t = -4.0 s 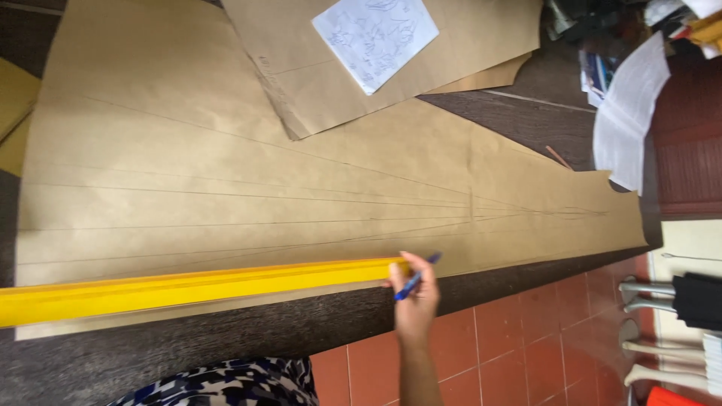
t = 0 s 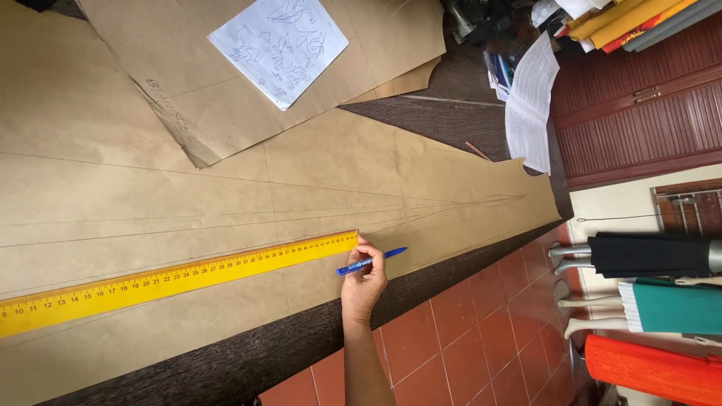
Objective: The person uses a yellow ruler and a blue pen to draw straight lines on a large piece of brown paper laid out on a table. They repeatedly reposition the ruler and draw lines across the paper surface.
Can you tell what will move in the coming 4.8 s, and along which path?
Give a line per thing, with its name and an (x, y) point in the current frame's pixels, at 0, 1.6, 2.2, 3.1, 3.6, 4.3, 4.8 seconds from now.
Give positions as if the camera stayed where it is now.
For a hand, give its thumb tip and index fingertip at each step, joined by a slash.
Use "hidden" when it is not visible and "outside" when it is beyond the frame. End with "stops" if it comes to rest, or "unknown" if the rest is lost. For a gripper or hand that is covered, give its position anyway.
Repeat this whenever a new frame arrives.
long yellow ruler: (158, 285) (139, 289) (169, 278) (174, 279) (221, 279) (231, 301) (206, 327)
blue ballpoint pen: (371, 261) (372, 265) (374, 262) (374, 262) (385, 263) (403, 258) (402, 270)
right hand: (353, 250)/(356, 250) (356, 253)/(360, 251) (358, 249)/(362, 249) (360, 251)/(362, 249) (371, 251)/(374, 251) (388, 249)/(389, 249) (383, 266)/(384, 266)

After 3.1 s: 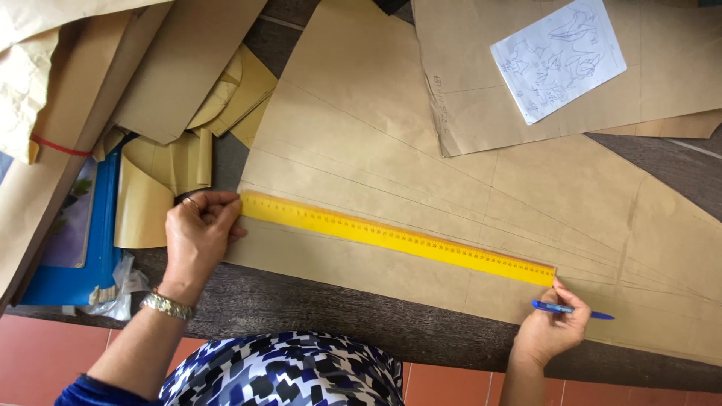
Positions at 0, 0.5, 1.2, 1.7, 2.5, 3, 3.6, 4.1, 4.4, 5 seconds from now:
long yellow ruler: (397, 239) (406, 254) (407, 276) (399, 288) (408, 294) (402, 318) outside outside outside outside
blue ballpoint pen: (571, 310) (581, 318) (607, 324) (603, 336) (616, 358) (580, 335) (496, 323) (491, 301) (495, 303) (489, 307)
left hand: (241, 205)/(238, 203) (226, 231)/(217, 224) (227, 291)/(221, 288) (241, 285)/(229, 281) (234, 276)/(227, 279) (224, 289)/(223, 299) outside (223, 355)/(233, 362) (220, 357)/(226, 349) (218, 357)/(232, 356)
right hand: (556, 292)/(561, 291) (567, 297)/(572, 298) (587, 305)/(591, 305) (578, 320)/(581, 320) (589, 346)/(586, 344) (532, 348)/(557, 319) (466, 332)/(460, 318) (463, 308)/(456, 296) (466, 307)/(460, 298) (461, 308)/(453, 299)

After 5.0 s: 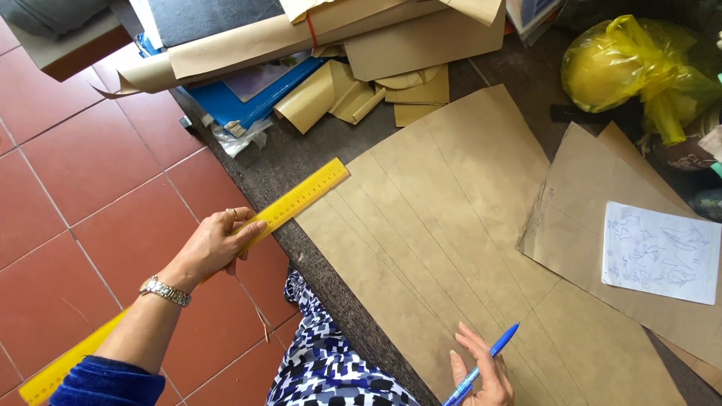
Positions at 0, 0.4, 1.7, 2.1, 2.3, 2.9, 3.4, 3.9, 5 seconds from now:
long yellow ruler: (188, 280) (204, 269) (194, 277) (216, 262) (217, 259) (245, 251) (450, 279) (442, 279) (473, 405)
blue ballpoint pen: (482, 365) (484, 356) (405, 177) (388, 178) (387, 174) (447, 205) outside outside outside
left hand: (264, 221)/(265, 234) (264, 220)/(264, 232) (262, 227)/(260, 235) (263, 229)/(257, 231) (263, 229)/(257, 233) (301, 237)/(302, 241) (330, 218)/(331, 217) (322, 195)/(315, 191) outside/(466, 389)
right hand: (456, 350)/(457, 336) (452, 353)/(454, 334) (378, 170)/(376, 160) (363, 175)/(358, 172) (361, 172)/(354, 168) (430, 192)/(420, 179) (671, 381)/(700, 389) outside outside

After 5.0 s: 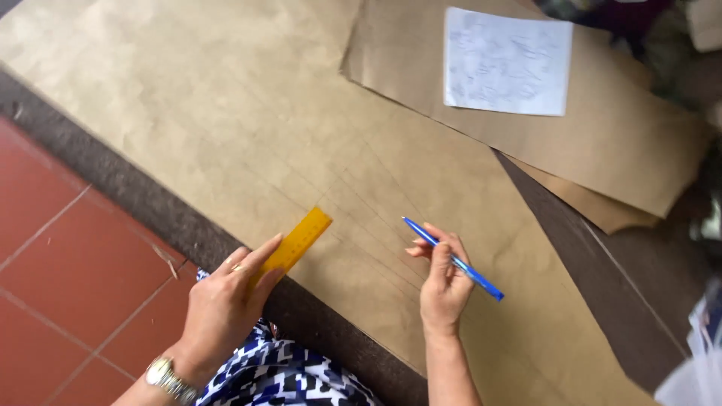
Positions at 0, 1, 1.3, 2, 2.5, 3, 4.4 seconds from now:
long yellow ruler: (287, 250) (315, 243) (314, 243) (340, 229) (275, 86) (289, 138) (261, 112)
blue ballpoint pen: (452, 258) (414, 242) (412, 241) (522, 278) (445, 254) (452, 277) (420, 255)
left hand: (279, 272)/(278, 236) (306, 259)/(306, 237) (306, 262)/(300, 249) (130, 186)/(163, 190) outside outside outside
right hand: (444, 244)/(427, 229) (399, 230)/(388, 219) (402, 229)/(389, 213) (512, 256)/(520, 260) (446, 223)/(454, 231) (435, 271)/(436, 268) (415, 243)/(415, 240)

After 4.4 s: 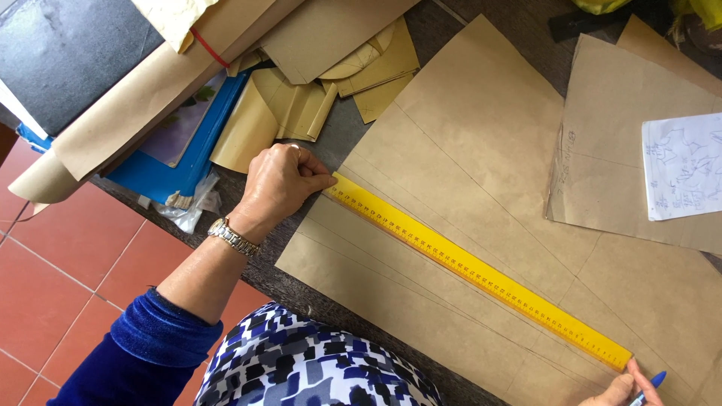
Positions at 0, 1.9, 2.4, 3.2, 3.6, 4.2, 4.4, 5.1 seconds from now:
long yellow ruler: (474, 271) (431, 248) (431, 248) (475, 271) (479, 274) (473, 272) (452, 259) (465, 268)
blue ballpoint pen: (648, 390) outside outside (634, 400) (631, 396) (630, 396) (629, 395) outside
right hand: (634, 372)/(637, 372) (641, 385)/(647, 382) (640, 384)/(645, 380) (610, 370)/(634, 377) (618, 364)/(628, 374) (611, 368)/(629, 375) (616, 367)/(624, 375) (641, 376)/(647, 381)

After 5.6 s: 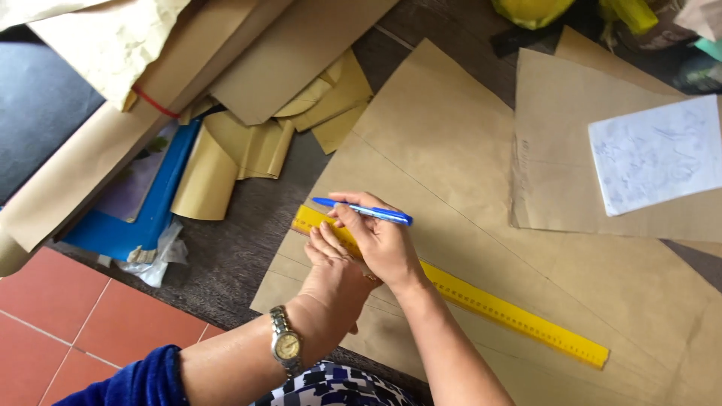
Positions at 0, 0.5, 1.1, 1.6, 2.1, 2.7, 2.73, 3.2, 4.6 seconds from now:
long yellow ruler: (449, 286) (443, 285) (432, 277) (417, 269) (415, 268) (440, 277) (442, 280) (446, 283) (391, 358)
blue ballpoint pen: (363, 211) (344, 209) (517, 287) (649, 348) (680, 369) (461, 253) (443, 245) (356, 198) (357, 241)
left hand: (351, 332)/(371, 253) (351, 330)/(364, 254) (347, 332)/(402, 263) (337, 327)/(392, 264) (334, 324)/(392, 263) (349, 329)/(407, 262) (351, 329)/(407, 262) (360, 320)/(361, 255) (236, 300)/(222, 317)
right hand: (341, 212)/(332, 199) (322, 210)/(317, 201) (485, 282)/(478, 278) (611, 332)/(605, 335) (642, 351)/(637, 352) (432, 247)/(424, 249) (415, 239)/(408, 241) (331, 194)/(324, 193) (327, 233)/(324, 224)

